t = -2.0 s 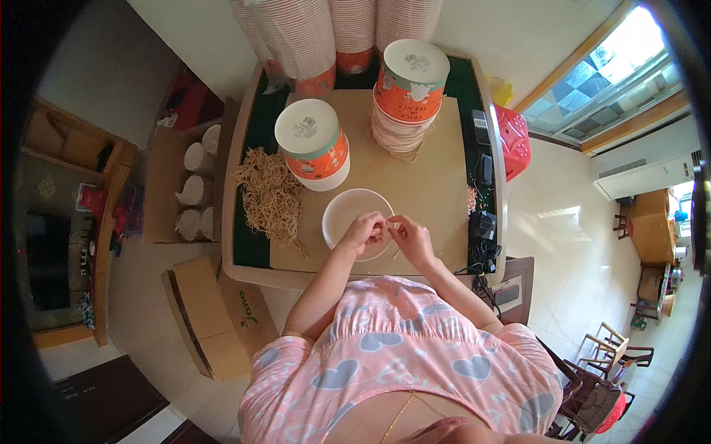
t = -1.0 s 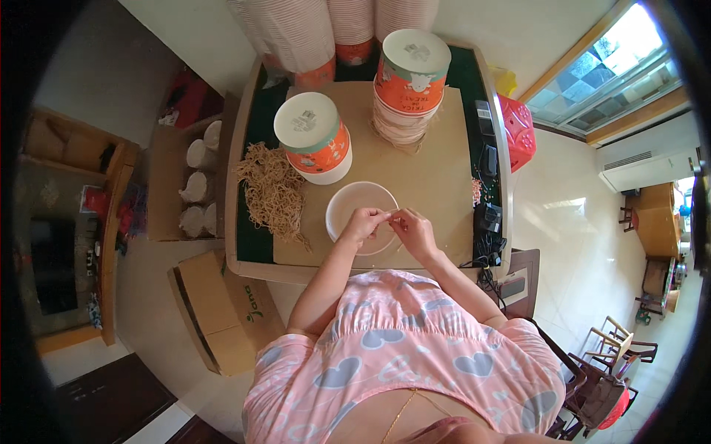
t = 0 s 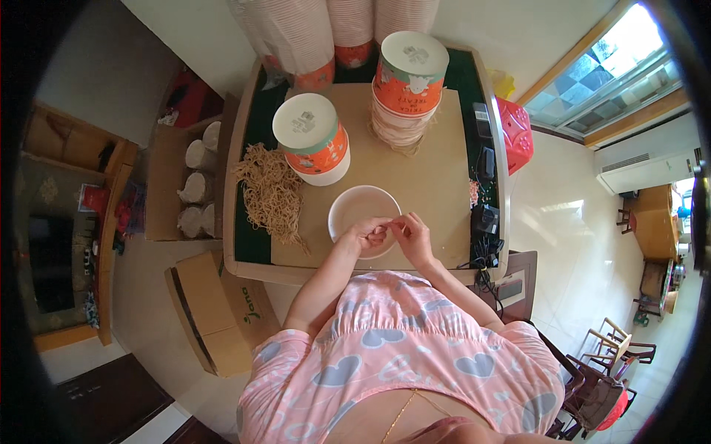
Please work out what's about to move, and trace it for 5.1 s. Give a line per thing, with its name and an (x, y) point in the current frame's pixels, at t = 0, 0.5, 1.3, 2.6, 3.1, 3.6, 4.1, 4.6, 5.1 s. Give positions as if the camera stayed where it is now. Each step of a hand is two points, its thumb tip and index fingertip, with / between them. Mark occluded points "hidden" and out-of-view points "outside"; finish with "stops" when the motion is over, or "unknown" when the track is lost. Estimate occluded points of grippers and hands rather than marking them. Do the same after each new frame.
right hand: (393, 226)/(394, 224) (397, 212)/(398, 209) (396, 219)/(395, 216) (395, 219)/(394, 217) (395, 219)/(396, 216) (396, 218)/(397, 215) (396, 218)/(398, 212) (403, 213)/(402, 210) (399, 211)/(399, 209)

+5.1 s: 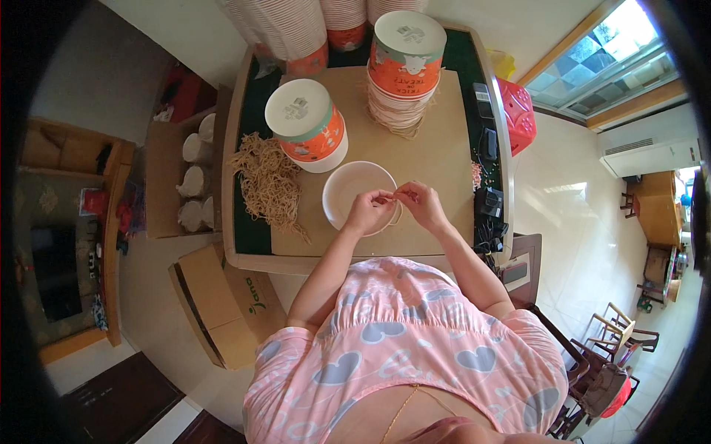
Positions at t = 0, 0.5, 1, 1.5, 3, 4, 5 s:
piece of tan twine: (398, 203) (396, 205) (398, 204) (396, 205) (393, 204) (385, 205) (373, 212)
left hand: (392, 201)/(393, 197) (388, 201)/(389, 200) (389, 197)/(393, 199) (389, 196)/(392, 200) (385, 195)/(387, 195) (380, 200)/(382, 201) (367, 203)/(368, 205)
right hand: (399, 196)/(398, 195) (397, 204)/(397, 195) (399, 193)/(401, 190) (397, 200)/(396, 195) (394, 202)/(394, 199) (390, 206)/(389, 203) (380, 210)/(379, 206)

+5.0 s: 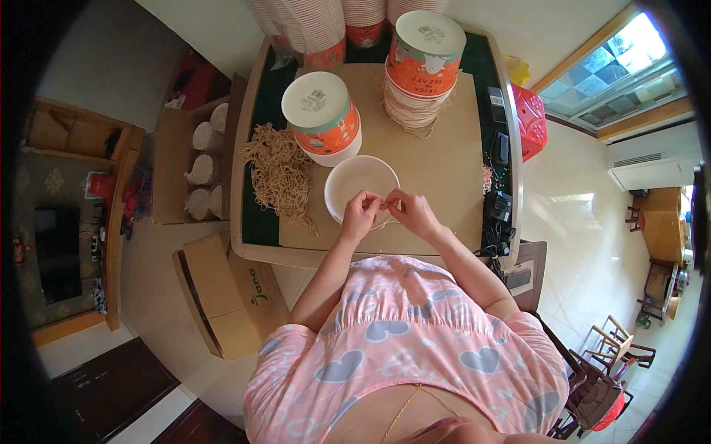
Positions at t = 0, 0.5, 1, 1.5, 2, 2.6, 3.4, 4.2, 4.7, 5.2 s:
orange paper bucket with white interior: (361, 189) (361, 189) (361, 189) (361, 189) (361, 189) (361, 189) (361, 189) (388, 182) (387, 177) (380, 162)
piece of tan twine: (384, 209) (385, 210) (388, 207) (388, 209) (388, 209) (398, 212) (404, 215) (388, 191) (367, 193) (390, 200)
left hand: (379, 199)/(380, 201) (379, 199)/(380, 202) (383, 201)/(384, 206) (383, 199)/(384, 205) (381, 199)/(381, 206) (388, 214)/(387, 219) (403, 221)/(399, 226) (382, 205)/(385, 207) (357, 197)/(360, 197) (371, 201)/(372, 203)
right hand: (391, 207)/(390, 203) (392, 206)/(393, 203) (393, 206)/(395, 201) (395, 206)/(396, 204) (396, 206)/(397, 204) (404, 210)/(407, 199) (408, 211)/(408, 206) (406, 151)/(399, 141) (378, 232)/(375, 226) (435, 186)/(429, 181)

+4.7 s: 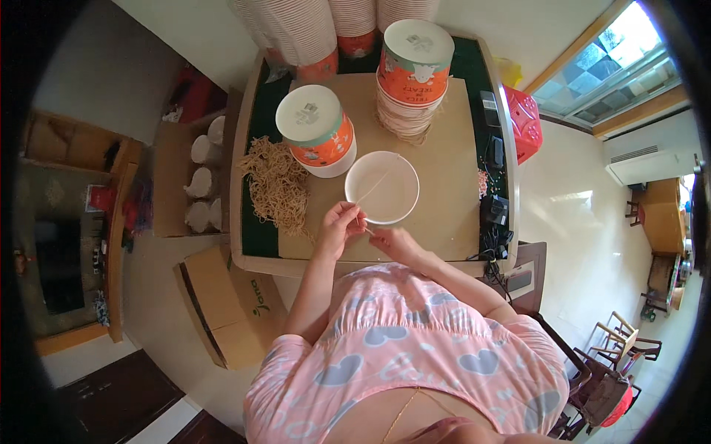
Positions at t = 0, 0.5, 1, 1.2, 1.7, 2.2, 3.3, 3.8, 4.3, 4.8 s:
orange paper bucket with white interior: (382, 188) (374, 173) (377, 174) (376, 177) (393, 188) (384, 189) (378, 194) stops
piece of tan twine: (363, 203) (386, 209) (392, 217) (413, 219) (405, 196) (393, 203) (405, 213) (408, 211) (405, 208) (403, 206)
left hand: (353, 208)/(356, 208) (367, 211)/(368, 213) (380, 210)/(378, 206) (384, 208)/(388, 199) (393, 204)/(392, 196) (389, 210)/(396, 194) (402, 216)/(409, 209) (404, 211)/(404, 208) (407, 230)/(403, 211) (395, 195)/(396, 193)
right hand: (375, 242)/(372, 235) (430, 194)/(424, 189) (421, 206)/(421, 200) (424, 218)/(421, 209) (410, 202)/(411, 207) (405, 203)/(406, 207) (411, 211)/(409, 212) (420, 209)/(422, 203) (411, 206)/(411, 204) (411, 209)/(410, 206)

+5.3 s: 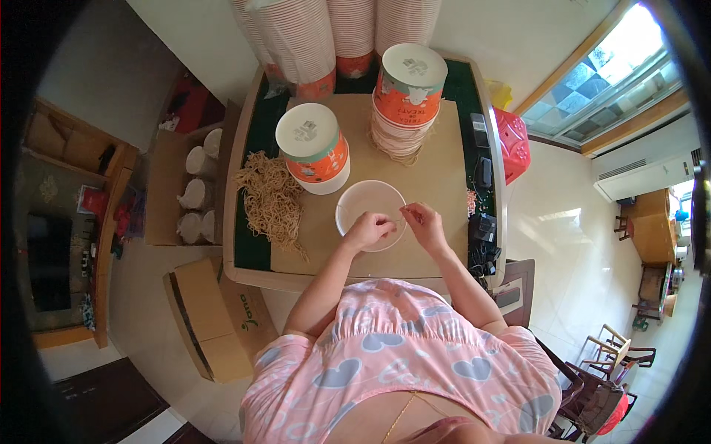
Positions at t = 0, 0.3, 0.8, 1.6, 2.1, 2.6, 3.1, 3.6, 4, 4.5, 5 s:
piece of tan twine: (398, 216) (392, 220) (400, 217) (403, 227) (402, 220) (405, 222) (402, 233) (400, 221) stops
left hand: (393, 224)/(392, 230) (393, 209)/(395, 214) (395, 221)/(394, 223) (398, 218)/(399, 223) (400, 215)/(401, 219) (395, 213)/(399, 219) (402, 244)/(401, 251) (399, 215)/(396, 224) (399, 218)/(400, 224) stops
right hand: (404, 212)/(404, 210) (398, 221)/(396, 221) (405, 215)/(404, 213) (405, 231)/(407, 229) (404, 226)/(407, 223) (412, 232)/(412, 230) (407, 225)/(405, 221) (403, 225)/(406, 220) (405, 226)/(407, 220) (411, 221)/(412, 219) (404, 228)/(405, 226)

